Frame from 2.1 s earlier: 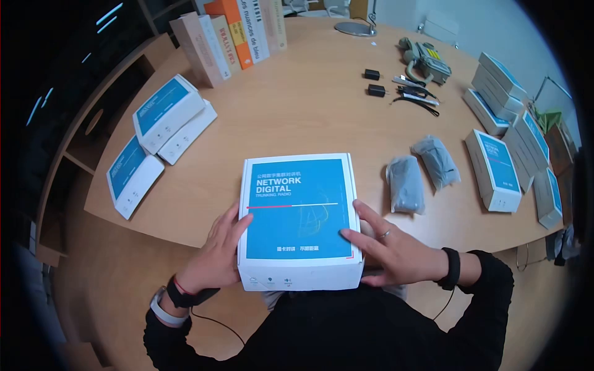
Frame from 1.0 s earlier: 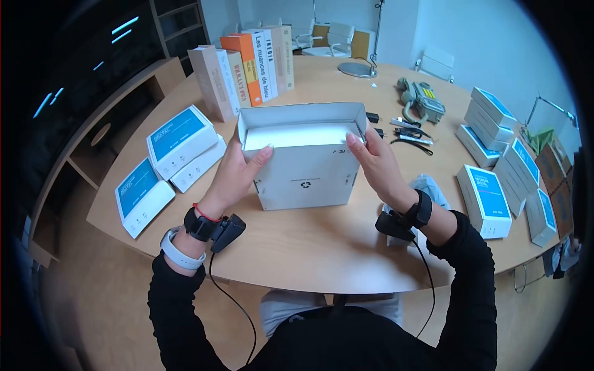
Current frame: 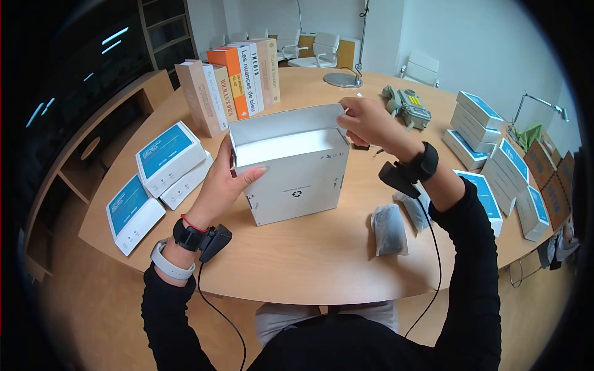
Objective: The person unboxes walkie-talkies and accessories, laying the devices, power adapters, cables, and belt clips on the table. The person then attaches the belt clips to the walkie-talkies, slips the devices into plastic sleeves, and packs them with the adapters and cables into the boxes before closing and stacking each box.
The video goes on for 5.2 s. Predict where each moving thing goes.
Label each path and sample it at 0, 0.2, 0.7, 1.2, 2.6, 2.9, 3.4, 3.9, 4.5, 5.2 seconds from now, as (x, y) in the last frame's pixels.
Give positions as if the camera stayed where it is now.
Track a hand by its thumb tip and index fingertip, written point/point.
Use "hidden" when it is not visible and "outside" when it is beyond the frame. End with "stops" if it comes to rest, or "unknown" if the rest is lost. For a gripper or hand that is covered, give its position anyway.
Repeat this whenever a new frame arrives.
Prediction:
white and blue radio box: (291, 167) (291, 167) (294, 177) (333, 182) (474, 188) stops
white plastic sleeve: (389, 230) (389, 230) (389, 230) (389, 230) (389, 230) (385, 229) (341, 217) (340, 214) (337, 215) (320, 197)
left hand: (267, 168)/(241, 130) (265, 169)/(242, 132) (257, 185)/(258, 156) (293, 230)/(327, 211) (192, 181)/(189, 159) (306, 208)/(305, 197) (332, 218)/(332, 207) (309, 205)/(308, 202) (316, 222)/(334, 193) (321, 224)/(325, 195)
right hand: (338, 118)/(352, 125) (336, 126)/(347, 129) (341, 175)/(326, 142) (365, 212)/(353, 166) (469, 222)/(468, 203) (383, 233)/(393, 203) (347, 231)/(348, 198) (361, 229)/(372, 214) (363, 236)/(355, 232) (327, 179)/(325, 173)

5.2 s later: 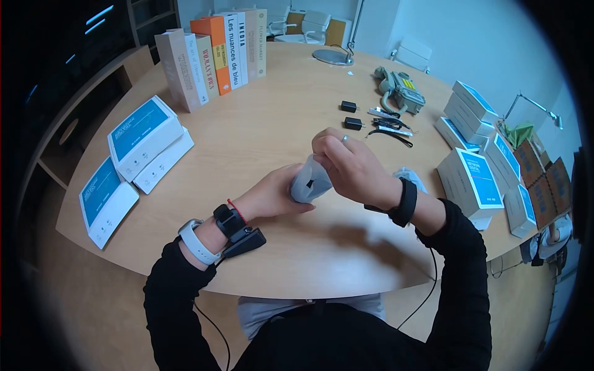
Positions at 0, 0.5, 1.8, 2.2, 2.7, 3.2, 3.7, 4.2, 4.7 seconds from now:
white plastic sleeve: (311, 181) (389, 157) (370, 158) stops
black walkie-talkie: hidden (310, 205) (312, 154) (312, 164) stops
black back cover with belt clip: hidden hidden (325, 148) (323, 165) (320, 167) stops
left hand: (311, 211)/(316, 178) (300, 207)/(313, 187) (296, 181)/(303, 141) (297, 188)/(315, 159) (299, 191)/(313, 162) (292, 189)/(308, 157) (292, 195)/(304, 153) (297, 196)/(304, 149) (292, 188)/(303, 155)
right hand: (322, 161)/(322, 155) (427, 136)/(427, 133) (329, 148)/(316, 145) (321, 152)/(310, 157) (326, 149)/(312, 163) (321, 160)/(318, 166) (318, 166)/(328, 156) (320, 166)/(329, 154) (324, 162)/(330, 158)

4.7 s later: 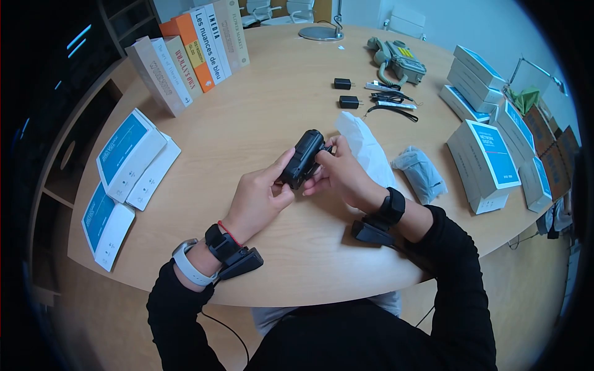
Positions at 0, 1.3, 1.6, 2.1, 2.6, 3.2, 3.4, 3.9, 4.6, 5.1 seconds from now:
white plastic sleeve: (368, 148) (368, 148) (368, 148) (368, 148) (368, 148) (368, 148) (368, 148) (368, 148) (368, 148) (395, 162)
black walkie-talkie: (300, 160) (290, 166) (296, 158) (269, 144) (261, 111) (267, 103) (266, 93) (265, 86) (258, 85) (258, 85)
black back cover with belt clip: (312, 161) (296, 189) (307, 186) (335, 129) (307, 101) (305, 100) (310, 84) (303, 82) stops
left hand: (283, 187)/(290, 149) (278, 180)/(285, 150) (276, 174)/(283, 154) (253, 135)/(259, 135) (251, 103)/(255, 102) (266, 113)/(269, 93) (264, 104)/(267, 84) (262, 94)/(266, 76) (294, 113)/(292, 96) (368, 173)/(379, 168)
right hand: (315, 153)/(323, 147) (300, 173)/(306, 163) (306, 168)/(304, 163) (334, 112)/(332, 108) (309, 85)/(313, 92) (320, 93)/(311, 89) (324, 83)/(321, 79) (317, 78)/(308, 73) (366, 93)/(366, 89) (375, 139)/(372, 130)

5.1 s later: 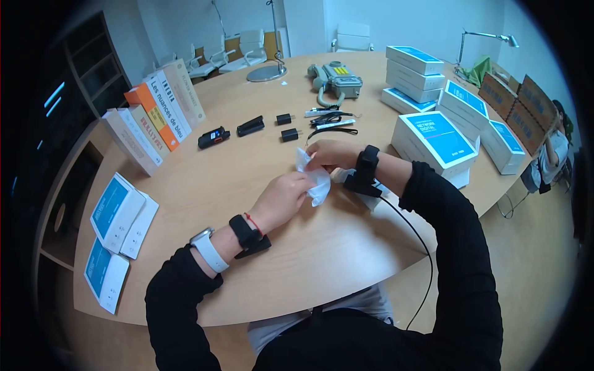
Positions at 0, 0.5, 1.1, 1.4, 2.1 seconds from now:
white plastic sleeve: (315, 178) (378, 110) (375, 119) stops
walkie-talkie in plastic sleeve: (371, 197) (371, 197) (344, 178) (311, 169) (259, 188)
left hand: (302, 193)/(312, 186) (323, 194)/(332, 172) (321, 175)/(319, 173) (280, 162)/(294, 170) (219, 183)/(246, 186)
right hand: (308, 163)/(307, 155) (390, 88)/(392, 92) (350, 195)/(350, 162) (326, 186)/(311, 155) (236, 165)/(251, 169)

